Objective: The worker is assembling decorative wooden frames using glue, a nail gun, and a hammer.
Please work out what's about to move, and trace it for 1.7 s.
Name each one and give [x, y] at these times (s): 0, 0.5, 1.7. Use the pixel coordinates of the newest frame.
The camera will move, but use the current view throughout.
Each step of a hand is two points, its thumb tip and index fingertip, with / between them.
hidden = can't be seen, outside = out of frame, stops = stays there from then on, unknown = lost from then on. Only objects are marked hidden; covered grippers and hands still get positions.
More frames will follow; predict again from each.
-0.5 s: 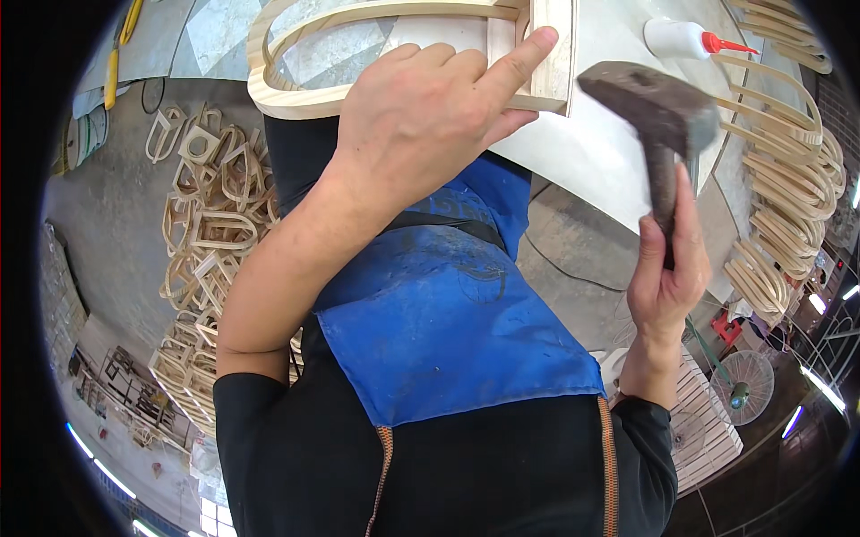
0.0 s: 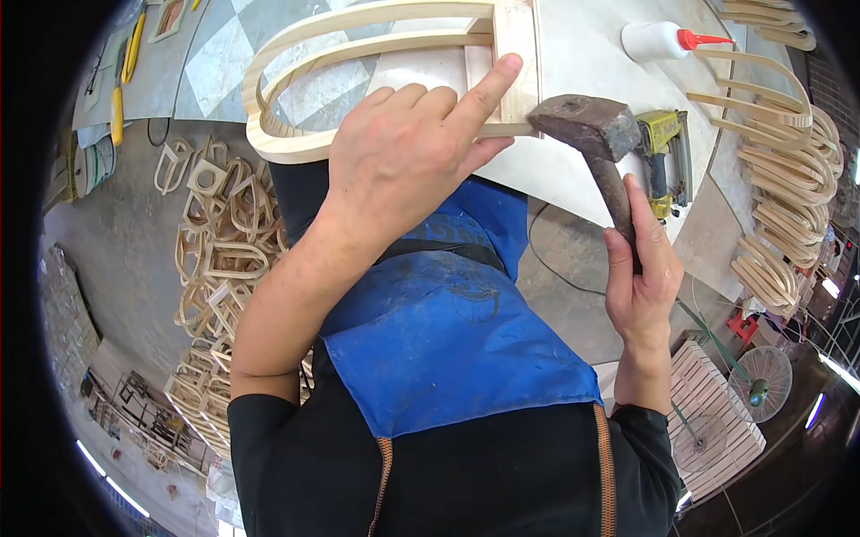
rusty metal hammer: [605, 168] [611, 184] [566, 149]
left hand: [484, 127]/[513, 60] [485, 127]/[499, 51] [479, 135]/[440, 115]
right hand: [608, 229]/[630, 179] [597, 237]/[597, 188] [565, 175]/[559, 133]

